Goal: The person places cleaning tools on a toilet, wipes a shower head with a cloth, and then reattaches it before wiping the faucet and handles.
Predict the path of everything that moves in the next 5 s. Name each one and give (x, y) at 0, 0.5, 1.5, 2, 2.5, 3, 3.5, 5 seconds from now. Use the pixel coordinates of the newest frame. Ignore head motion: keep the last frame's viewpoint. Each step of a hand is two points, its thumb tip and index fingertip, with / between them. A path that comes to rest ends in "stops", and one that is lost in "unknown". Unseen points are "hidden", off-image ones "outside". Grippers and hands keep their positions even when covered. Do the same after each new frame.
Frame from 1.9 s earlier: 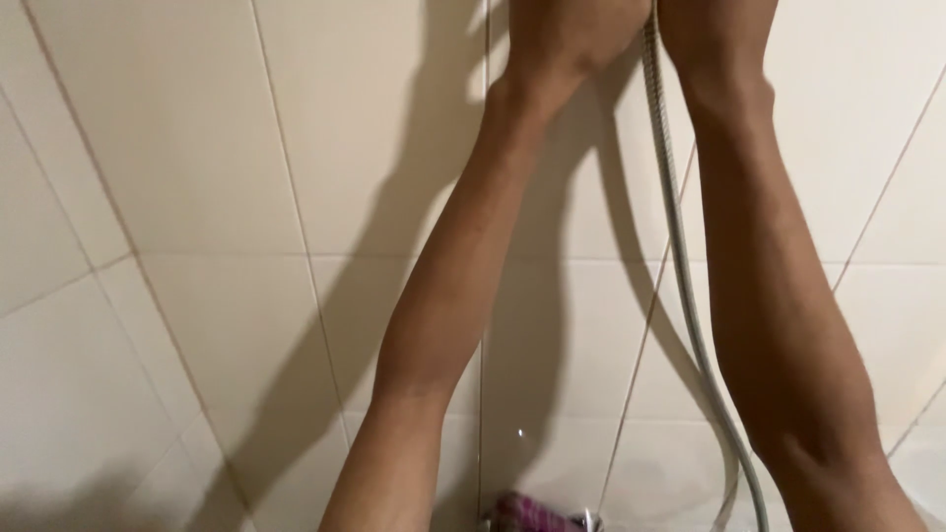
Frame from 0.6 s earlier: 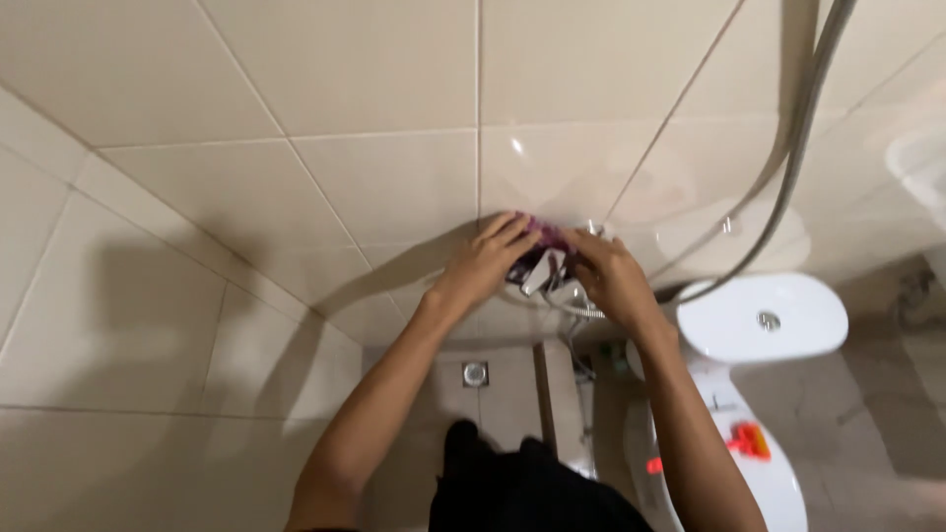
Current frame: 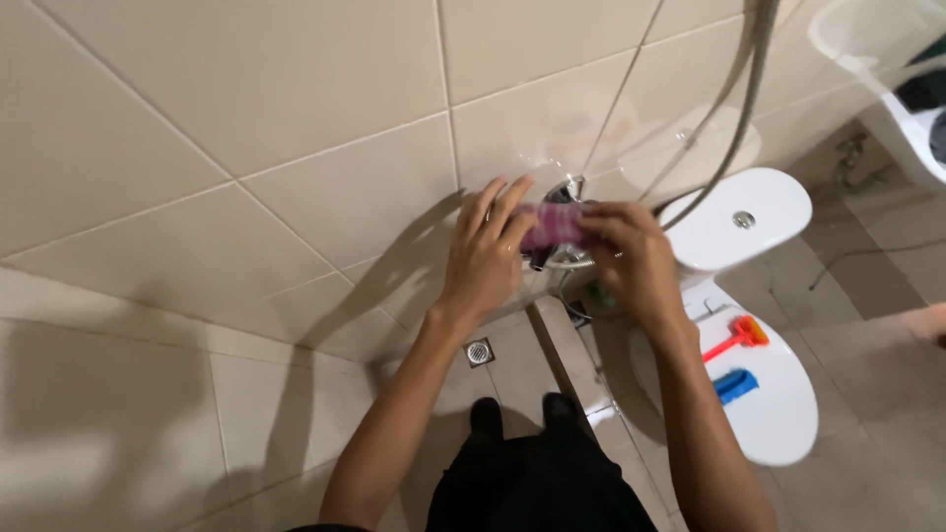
purple plaid cloth: (553, 225) (577, 229) (560, 242) (558, 217) (561, 210) (569, 208) (565, 210) (566, 217)
left hand: (508, 243)/(527, 225) (575, 249)/(581, 212) (556, 252)/(568, 226) (545, 223)/(568, 206) (552, 207)/(569, 192) (563, 222)/(572, 193) (558, 227)/(569, 199) (559, 237)/(568, 209)
right hand: (597, 246)/(582, 218) (590, 244)/(593, 210) (576, 256)/(582, 224) (561, 234)/(577, 206) (562, 216)/(579, 192) (574, 219)/(590, 195) (573, 229)/(591, 203) (570, 234)/(589, 207)

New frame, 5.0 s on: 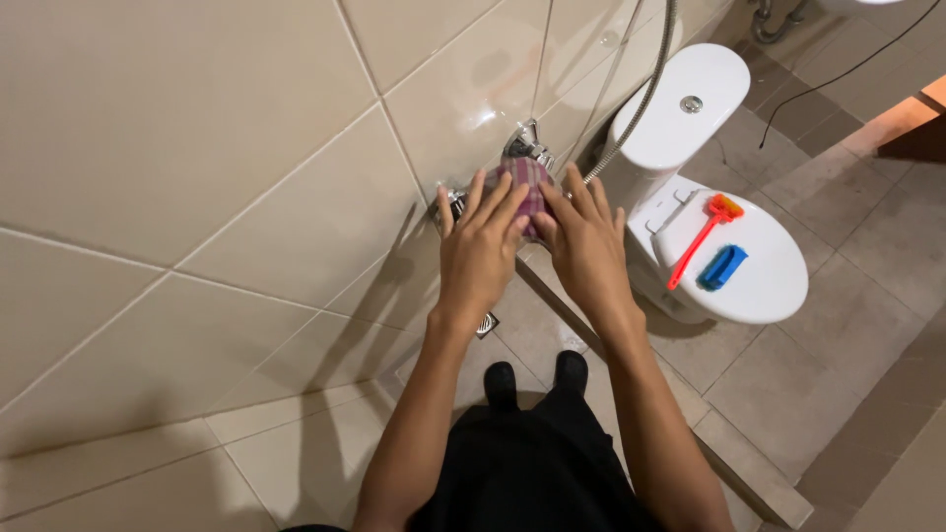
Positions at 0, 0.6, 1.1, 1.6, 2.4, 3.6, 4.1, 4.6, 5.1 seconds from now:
purple plaid cloth: (523, 192) (520, 203) (518, 189) (522, 189) (520, 191) (526, 201) (526, 186) (523, 224) (480, 242)
left hand: (524, 220)/(523, 187) (521, 236)/(520, 202) (515, 216)/(512, 184) (516, 207)/(516, 175) (511, 229)/(517, 188) (542, 244)/(533, 195) (526, 213)/(520, 169) (498, 269)/(497, 238) (458, 264)/(443, 240)
right hand: (535, 214)/(543, 178) (540, 236)/(532, 198) (543, 220)/(529, 178) (543, 212)/(529, 173) (538, 218)/(530, 185) (548, 230)/(546, 185) (546, 198)/(532, 156) (554, 260)/(522, 221) (509, 295)/(492, 234)

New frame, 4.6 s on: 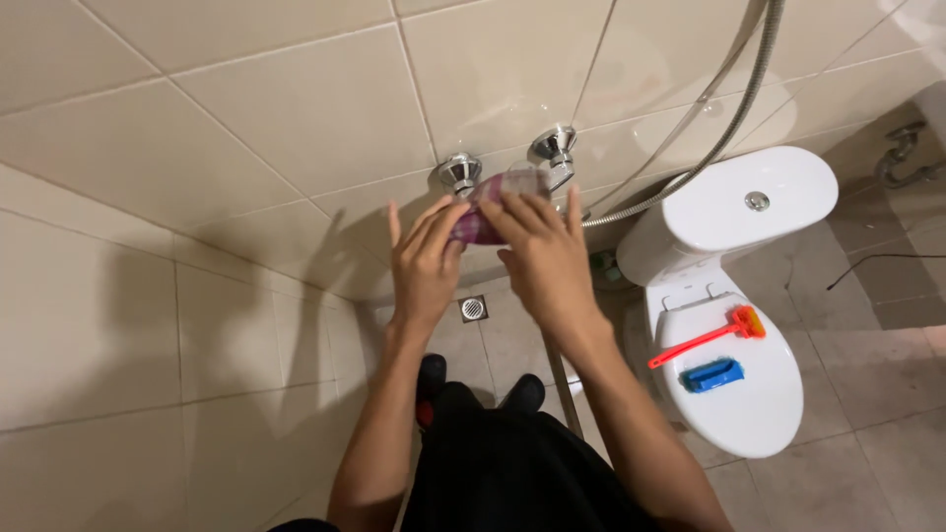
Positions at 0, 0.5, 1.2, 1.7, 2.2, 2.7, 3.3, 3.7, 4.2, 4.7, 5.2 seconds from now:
purple plaid cloth: (494, 207) (448, 203) (456, 228) (466, 193) (471, 204) (472, 190) (479, 202) stops
left hand: (457, 237)/(464, 207) (423, 214)/(420, 186) (432, 259)/(464, 206) (451, 206)/(459, 203) (455, 212)/(475, 185) (453, 201)/(473, 178) (464, 211)/(482, 185) (467, 208)/(485, 184) stops
right hand: (504, 252)/(489, 200) (450, 263)/(455, 196) (477, 239)/(472, 205) (475, 227)/(478, 199) (481, 235)/(481, 201) (479, 220)/(477, 193) (482, 231)/(482, 200) (479, 233)/(483, 194) (477, 236)/(487, 198) stops

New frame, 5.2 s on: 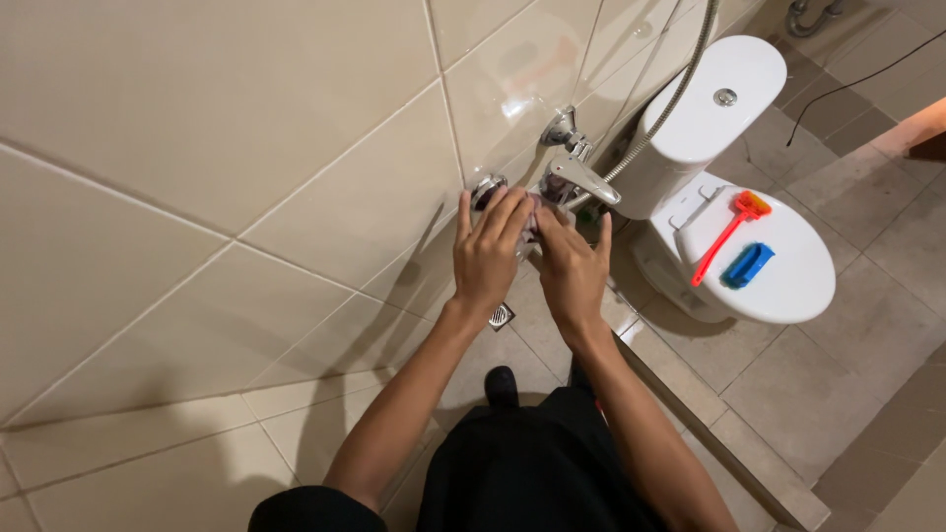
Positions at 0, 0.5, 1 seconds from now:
left hand: (517, 225)/(529, 199) (515, 228)/(529, 202) (527, 250)/(532, 202)

